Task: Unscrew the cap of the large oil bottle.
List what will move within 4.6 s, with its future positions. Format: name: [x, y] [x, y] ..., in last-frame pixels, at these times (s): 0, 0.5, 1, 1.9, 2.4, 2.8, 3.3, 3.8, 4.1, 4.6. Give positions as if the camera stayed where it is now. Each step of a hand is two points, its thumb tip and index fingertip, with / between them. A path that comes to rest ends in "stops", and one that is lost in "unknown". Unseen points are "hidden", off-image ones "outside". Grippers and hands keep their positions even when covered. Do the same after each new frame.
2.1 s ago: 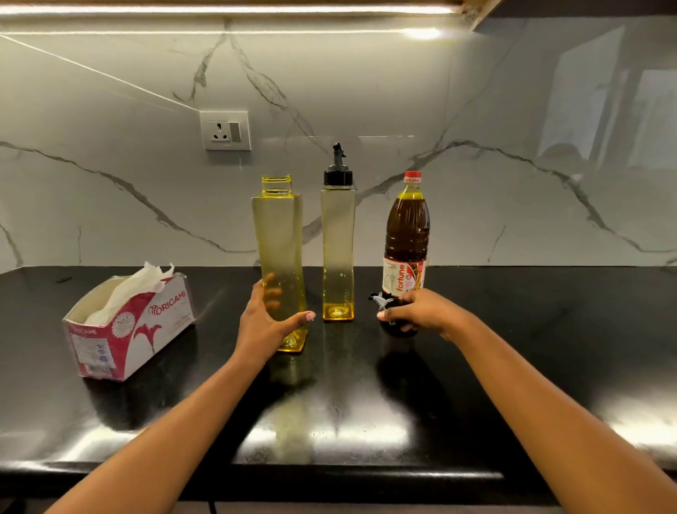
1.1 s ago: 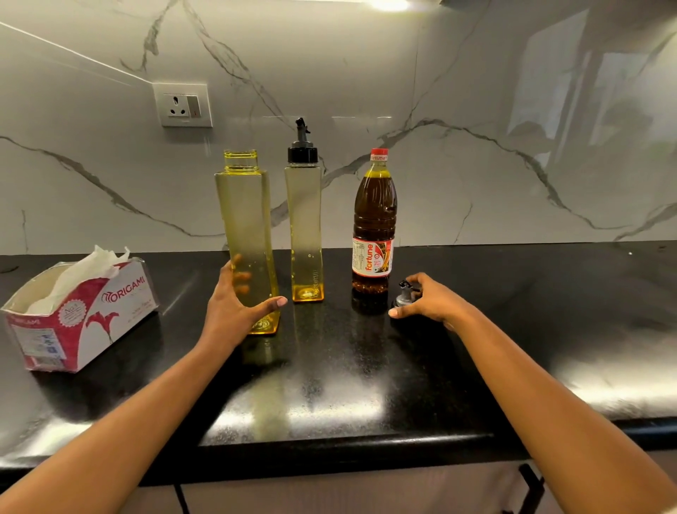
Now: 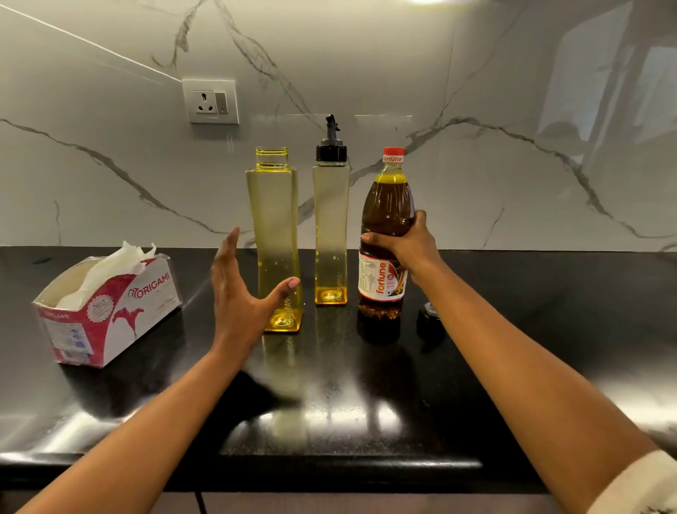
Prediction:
large Fortune oil bottle: [386, 241] [362, 262] [360, 262] [344, 265] stops
red bottle cap: [394, 152] [369, 152] [359, 151] [344, 150] [345, 154] [348, 151] [349, 150] [415, 202] [416, 307] [421, 336]
left hand: [298, 278]/[236, 226] [364, 325]/[324, 259] [383, 301]/[354, 256] [368, 303]/[338, 257] [368, 302]/[337, 257] [366, 307]/[338, 260] [365, 304]/[338, 259] [366, 308]/[336, 260] stops
right hand: [366, 233]/[402, 214] [343, 242]/[377, 223] [343, 129]/[388, 163] [349, 151]/[333, 152] [320, 155]/[345, 156] [319, 121]/[355, 141] [337, 144]/[332, 146] [414, 208]/[409, 196] [416, 315]/[418, 304] [417, 345]/[423, 329]

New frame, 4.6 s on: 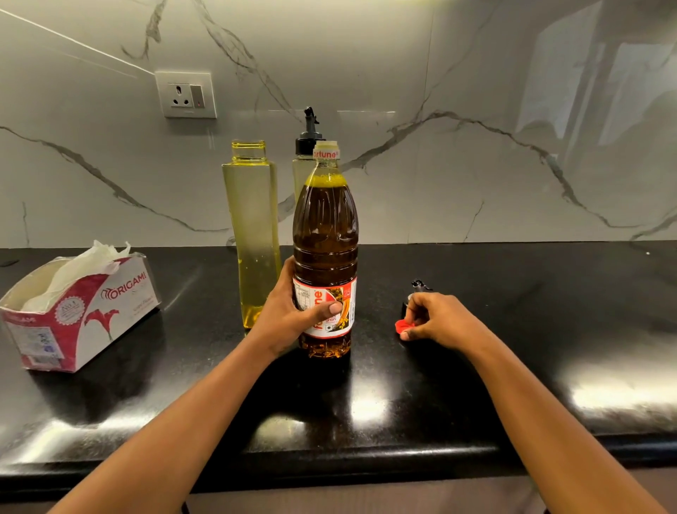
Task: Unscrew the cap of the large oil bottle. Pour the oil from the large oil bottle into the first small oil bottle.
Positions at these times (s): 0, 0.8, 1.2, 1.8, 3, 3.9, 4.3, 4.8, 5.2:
large Fortune oil bottle: [326, 255] [325, 259] [326, 261] [331, 259] [339, 240] [337, 198] [358, 161] [366, 142] [363, 136]
small square yellowish oil bottle: [253, 236] [253, 236] [253, 236] [254, 246] [249, 253] [246, 259] stops
left hand: [345, 305]/[318, 257] [342, 314]/[308, 261] [244, 237]/[194, 209] [249, 249]/[262, 255] [243, 258]/[258, 260] [237, 261]/[256, 260] stops
right hand: [400, 337]/[406, 321] [298, 171]/[305, 175] [302, 163]/[308, 168] [310, 161]/[316, 166] [300, 144]/[313, 159] [257, 136]/[280, 138] [264, 131]/[283, 130] [261, 123]/[279, 124] [256, 125]/[277, 124]

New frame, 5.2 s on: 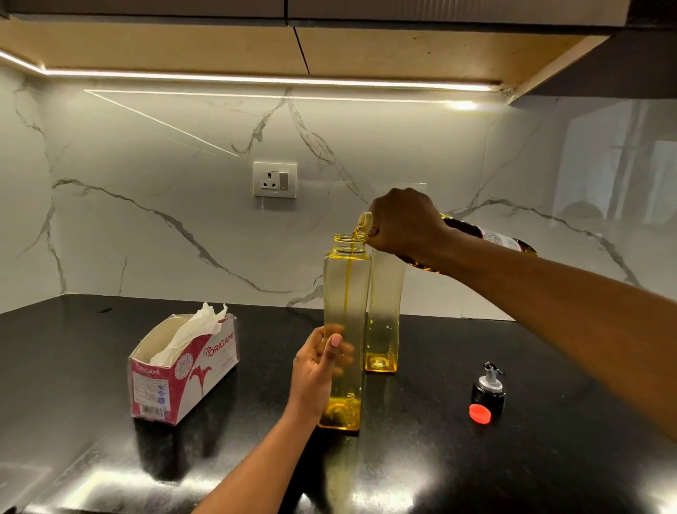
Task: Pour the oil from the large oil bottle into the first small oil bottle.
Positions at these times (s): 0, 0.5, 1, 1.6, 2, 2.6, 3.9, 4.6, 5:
large Fortune oil bottle: [453, 235] [452, 234] [454, 232] [455, 231] [456, 229] [457, 226] [456, 222] stops

